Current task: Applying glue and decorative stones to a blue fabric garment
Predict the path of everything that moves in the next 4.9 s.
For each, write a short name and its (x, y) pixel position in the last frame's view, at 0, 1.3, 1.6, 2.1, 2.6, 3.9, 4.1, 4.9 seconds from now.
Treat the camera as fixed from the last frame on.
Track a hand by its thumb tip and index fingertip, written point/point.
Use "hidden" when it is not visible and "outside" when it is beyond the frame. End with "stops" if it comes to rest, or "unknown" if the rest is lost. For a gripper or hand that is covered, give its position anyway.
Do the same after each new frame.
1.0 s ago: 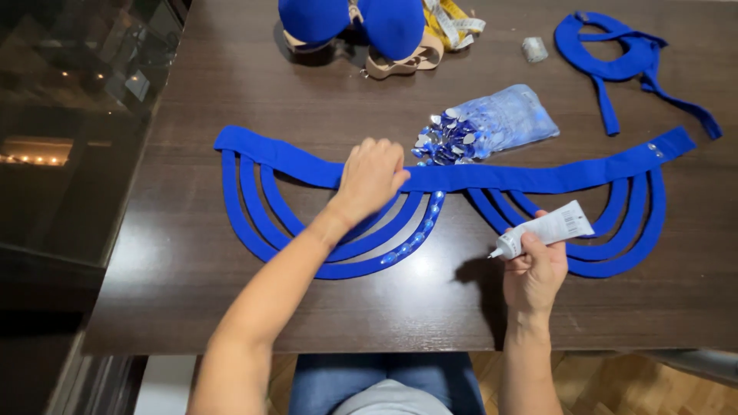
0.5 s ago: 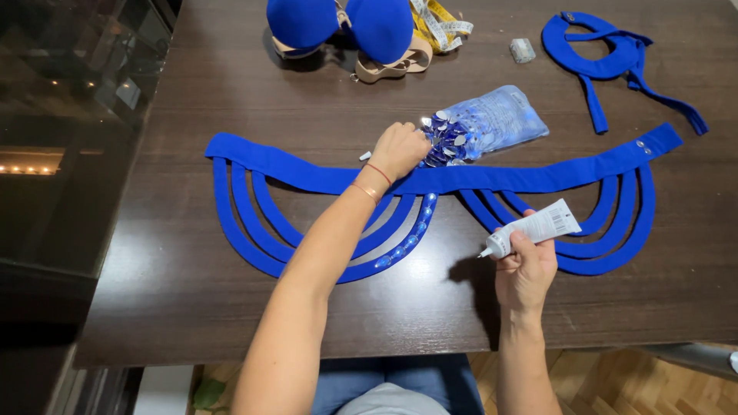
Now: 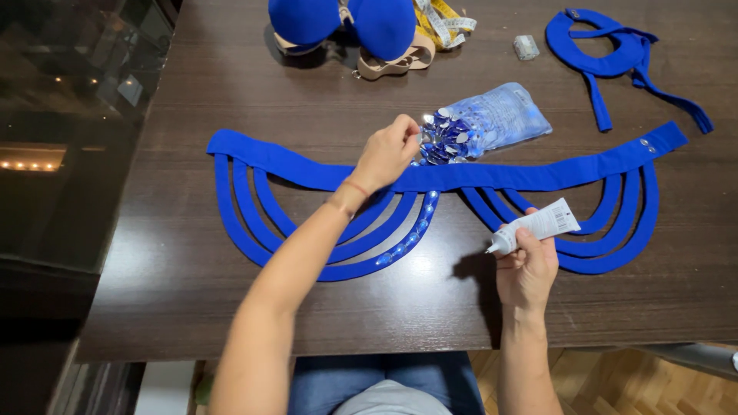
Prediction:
white glue tube: (534, 228) (472, 239) (495, 266) (474, 285) (470, 292) (470, 297) (473, 297) (475, 238)
blue teardrop rhinestone: hidden (418, 258) (413, 254) (414, 254) (414, 253) (410, 251) (410, 251) (406, 240)
left hand: (417, 138)/(416, 131) (420, 267)/(423, 247) (412, 258)/(418, 241) (411, 258)/(416, 242) (412, 256)/(417, 240) (409, 258)/(413, 247) (410, 258)/(415, 247) (404, 243)/(408, 229)
right hand: (521, 228)/(530, 211) (471, 242)/(462, 225) (459, 253)/(473, 244) (436, 263)/(455, 261) (432, 267)/(450, 268) (440, 271)/(450, 267) (442, 271)/(450, 269) (461, 249)/(522, 212)

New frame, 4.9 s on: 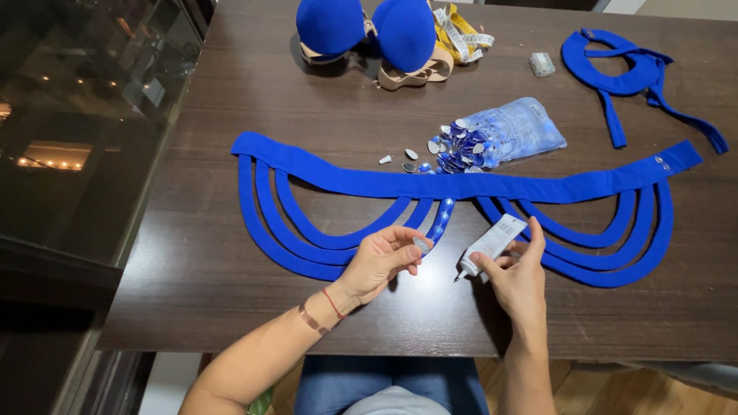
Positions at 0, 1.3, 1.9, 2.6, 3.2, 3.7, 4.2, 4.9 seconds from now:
blue teardrop rhinestone: (422, 244) (428, 251) (428, 250) (377, 270) stops
left hand: (420, 247)/(424, 234) (422, 260)/(425, 243) (428, 265)/(426, 251) (383, 273)/(380, 267) (382, 275)/(377, 267) (380, 277)/(378, 268) (388, 279)/(379, 265) (389, 275)/(383, 267)
right hand: (474, 256)/(537, 222) (432, 261)/(430, 255) (431, 264)/(429, 248) (488, 232)/(474, 209) (419, 277)/(411, 267) (403, 295)/(385, 270) (431, 267)/(417, 246) (441, 254)/(427, 242)

